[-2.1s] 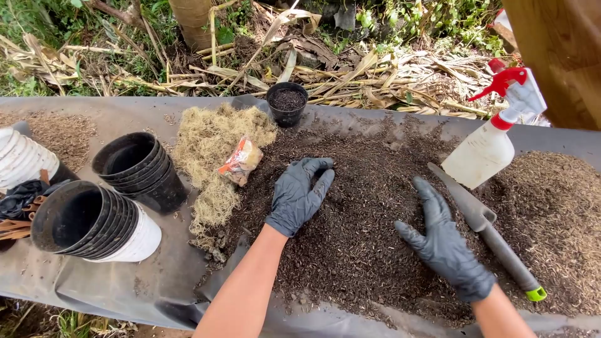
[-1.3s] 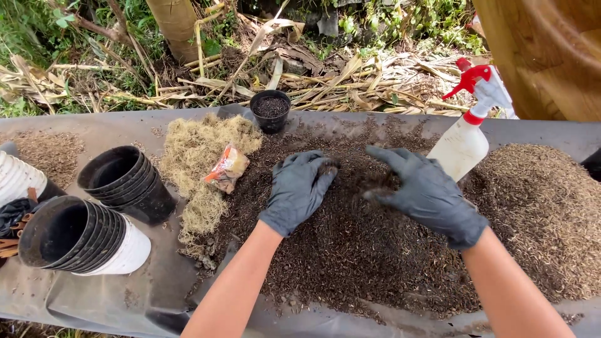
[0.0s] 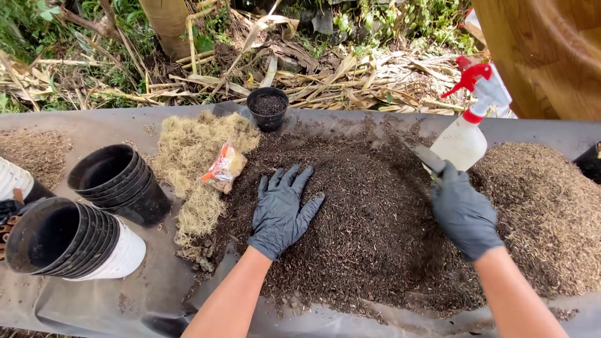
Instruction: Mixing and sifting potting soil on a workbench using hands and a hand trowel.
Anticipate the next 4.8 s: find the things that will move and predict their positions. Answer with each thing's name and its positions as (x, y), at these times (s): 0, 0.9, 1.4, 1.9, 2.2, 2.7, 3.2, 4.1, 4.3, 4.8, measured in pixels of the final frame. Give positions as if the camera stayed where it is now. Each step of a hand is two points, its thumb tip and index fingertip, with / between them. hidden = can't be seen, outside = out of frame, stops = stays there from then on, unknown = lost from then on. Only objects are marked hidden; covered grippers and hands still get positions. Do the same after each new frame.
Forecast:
gray hand trowel with green tip: (438, 167) (474, 206) (485, 225) (487, 231) stops
pile of dark potting soil: (362, 221) (359, 220) (362, 222) (344, 225) (342, 224) (347, 228) (343, 231) (345, 222) (347, 224) (360, 220)
left hand: (322, 196)/(311, 166) (318, 195)/(310, 166) (318, 195)/(308, 167) (319, 197)/(304, 162) (319, 201)/(309, 166) (304, 204)/(289, 169) (278, 249)/(225, 212) (301, 149)/(297, 141) (325, 156)/(319, 153) (352, 224)/(352, 173)
right hand: (433, 178)/(440, 178) (477, 226)/(476, 206) (478, 228)/(516, 203) (314, 199)/(310, 165) (347, 214)/(337, 187) (383, 214)/(363, 197) (389, 200)/(378, 190) (386, 203)/(378, 189) stops

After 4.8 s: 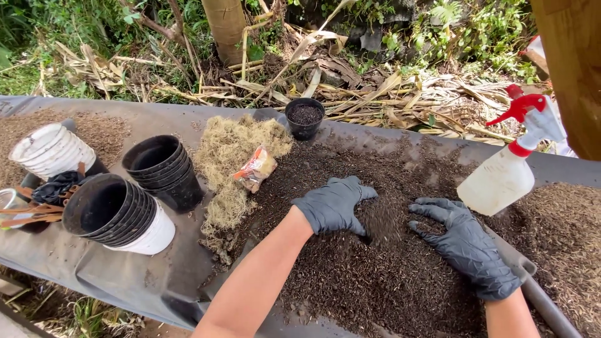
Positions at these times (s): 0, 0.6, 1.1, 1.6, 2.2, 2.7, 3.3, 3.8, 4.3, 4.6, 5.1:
pile of dark potting soil: (380, 239) (379, 236) (373, 240) (358, 236) (374, 237) (367, 234) (357, 227) (355, 233) (364, 247) (367, 240) (376, 246)
left hand: (371, 242)/(379, 191) (358, 240)/(371, 168) (323, 194)/(344, 177) (321, 182)/(316, 159) (351, 236)/(366, 168) (344, 180)/(361, 154) (326, 157)/(312, 128) (347, 171)/(320, 138) (361, 254)/(365, 183) (340, 234)/(353, 204) (343, 225)/(340, 188)
right hand: (410, 228)/(405, 209) (412, 229)/(406, 209) (401, 211)/(401, 193) (353, 224)/(356, 185) (377, 201)/(384, 171) (392, 186)/(378, 169) (334, 165)/(351, 169) (348, 178)/(346, 156) (357, 230)/(360, 193) (385, 249)/(376, 216) (409, 217)/(413, 194)

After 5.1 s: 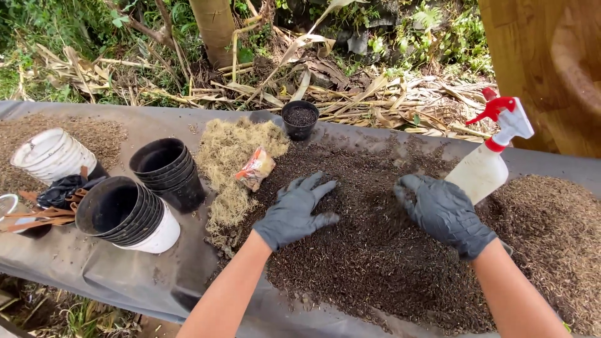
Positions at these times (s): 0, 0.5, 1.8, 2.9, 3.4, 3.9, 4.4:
left hand: (342, 217)/(337, 183) (317, 293)/(321, 220) (304, 240)/(306, 203) (394, 185)/(389, 148) (351, 234)/(332, 163) (354, 215)/(362, 180) (320, 171)/(331, 162)
right hand: (400, 208)/(402, 187) (400, 290)/(385, 256) (331, 239)/(311, 221) (386, 177)/(388, 148) (392, 211)/(406, 181) (368, 212)/(375, 184) (368, 198)/(365, 175)

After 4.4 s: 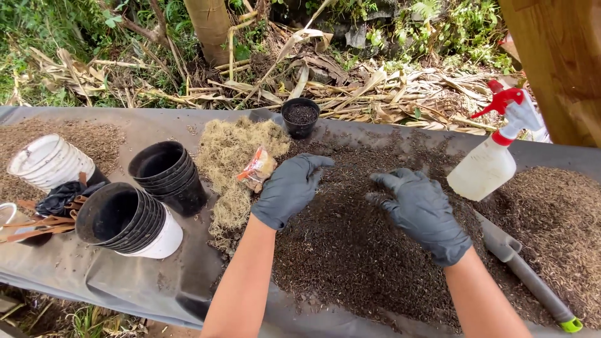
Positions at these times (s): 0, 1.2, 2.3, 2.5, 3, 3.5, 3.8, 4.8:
pile of dark potting soil: (371, 233) (360, 226) (375, 232) (373, 232) (373, 225) (371, 226) (375, 229) (377, 231)
left hand: (322, 172)/(333, 163) (226, 141)/(201, 107) (347, 176)/(350, 169) (342, 173)/(343, 166) (334, 174)/(329, 173) (336, 173)/(333, 165) (339, 171)/(334, 162) (354, 178)/(355, 165)
right hand: (372, 198)/(369, 175) (374, 207)/(377, 184) (379, 170)/(372, 147) (380, 178)/(374, 154) (361, 159)/(372, 152) (339, 179)/(341, 165) (379, 154)/(370, 152) (386, 185)/(390, 183)

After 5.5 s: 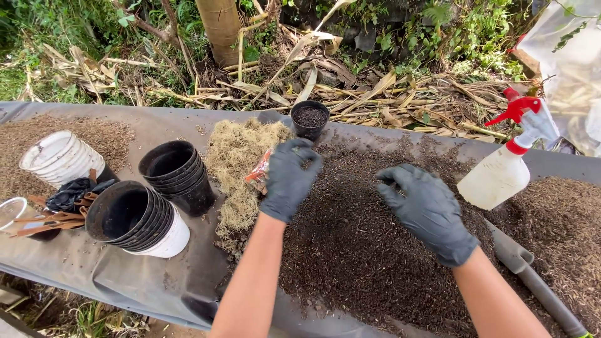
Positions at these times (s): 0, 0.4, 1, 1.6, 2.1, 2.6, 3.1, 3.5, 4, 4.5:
small pale plant scrap: hidden hidden hidden hidden hidden hidden hidden (353, 216) (381, 202) (375, 207)
left hand: (317, 158)/(318, 163) (236, 131)/(225, 128) (379, 218)/(377, 189) (350, 197)/(352, 179) (343, 186)/(333, 177) (332, 181)/(337, 170) (318, 176)/(325, 168) (345, 195)/(347, 186) (373, 209)/(372, 184) (369, 210)/(369, 205)
right hand: (378, 185)/(379, 183) (425, 221)/(424, 205) (380, 244)/(376, 208) (393, 201)/(398, 183) (385, 190)/(393, 182) (370, 200)/(366, 190) (314, 264)/(324, 248) (357, 219)/(359, 217) (386, 207)/(387, 201) (380, 209)/(382, 203)

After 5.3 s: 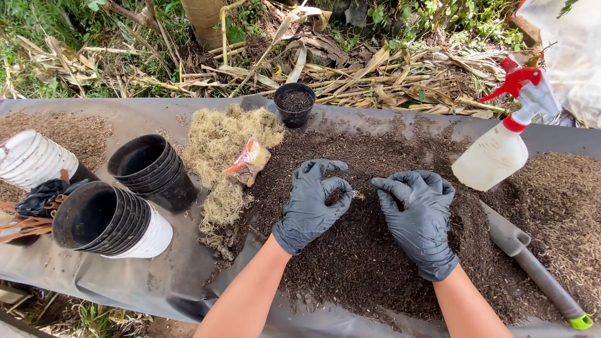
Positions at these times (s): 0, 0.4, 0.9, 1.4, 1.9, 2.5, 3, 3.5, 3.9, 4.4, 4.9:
pile of dark potting soil: (371, 225) (371, 225) (371, 225) (368, 223) (366, 224) (363, 223) (359, 228) (369, 225) (359, 227) (372, 223) (374, 215)
left hand: (349, 198)/(350, 189) (254, 138)/(253, 140) (358, 175)/(349, 147) (357, 193)/(362, 171) (339, 173)/(330, 163) (339, 168)/(336, 161) (332, 164)/(333, 169) (330, 157)/(342, 165) (355, 190)/(352, 173) (353, 188)/(356, 169) (358, 139)/(352, 130)
right hand: (377, 191)/(375, 187) (376, 194)/(375, 185) (380, 186)/(378, 176) (374, 197)/(373, 182) (370, 174)/(381, 167) (339, 263)/(329, 222) (333, 222)/(332, 197) (318, 254)/(308, 240) (379, 203)/(385, 172) (384, 197)/(381, 183) (365, 139)/(367, 140)

